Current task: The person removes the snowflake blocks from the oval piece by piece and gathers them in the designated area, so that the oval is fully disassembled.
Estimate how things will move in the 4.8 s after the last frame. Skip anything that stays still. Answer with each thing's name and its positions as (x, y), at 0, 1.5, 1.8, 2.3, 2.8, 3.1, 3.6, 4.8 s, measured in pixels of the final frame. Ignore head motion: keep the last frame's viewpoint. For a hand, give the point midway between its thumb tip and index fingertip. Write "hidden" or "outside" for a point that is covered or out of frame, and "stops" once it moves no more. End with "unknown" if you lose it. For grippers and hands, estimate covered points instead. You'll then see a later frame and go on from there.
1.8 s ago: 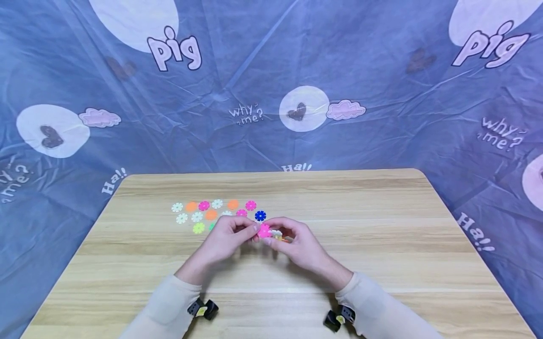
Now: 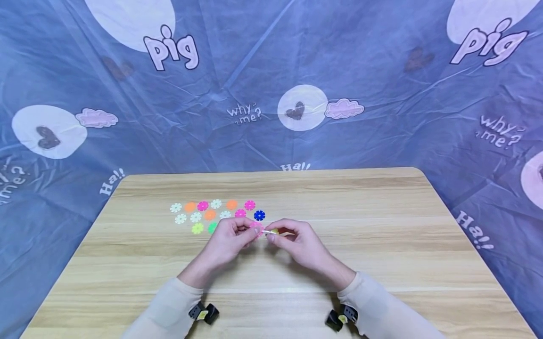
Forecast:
white snowflake block: (269, 232) (274, 232) (274, 232) (270, 231) (265, 232) (262, 230) (259, 231) (255, 234)
yellow snowflake block: (276, 231) (280, 231) (279, 232) (276, 230) (273, 234) (272, 233) (270, 233) (266, 236)
left hand: (264, 234) (266, 227) (264, 223) (264, 227) (266, 236) (262, 235) (267, 235) (262, 240)

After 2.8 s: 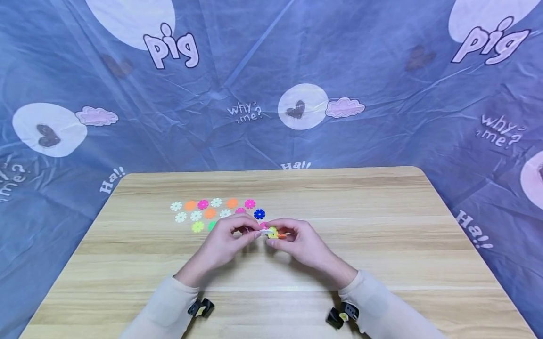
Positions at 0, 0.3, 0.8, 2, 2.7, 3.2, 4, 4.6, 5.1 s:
white snowflake block: (265, 231) (262, 229) (259, 230) (255, 233) (254, 234) (250, 231) (225, 236) stops
yellow snowflake block: (273, 233) (272, 231) (270, 231) (266, 234) (266, 235) (266, 233) (264, 235) stops
left hand: (266, 235) (262, 234) (267, 234) (262, 239) (263, 241) (259, 237) (229, 240) (223, 241) (227, 235)

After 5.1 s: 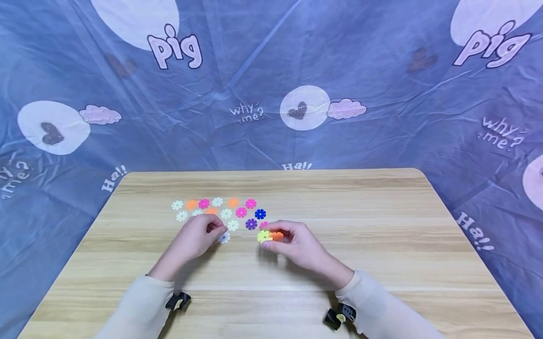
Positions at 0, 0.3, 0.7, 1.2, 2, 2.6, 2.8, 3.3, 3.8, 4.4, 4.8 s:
yellow snowflake block: (264, 236) (263, 236) (263, 236) (261, 240) (255, 237) (255, 240) (254, 240) (249, 237) (245, 234) stops
orange snowflake block: (277, 236) (276, 235) (275, 235) (272, 238) (266, 236) (264, 238) (264, 239) (265, 236) (266, 236) stops
left hand: (228, 234) (240, 235) (253, 240) (259, 246) (255, 242) (259, 245) (259, 245) (254, 241) (246, 237) stops

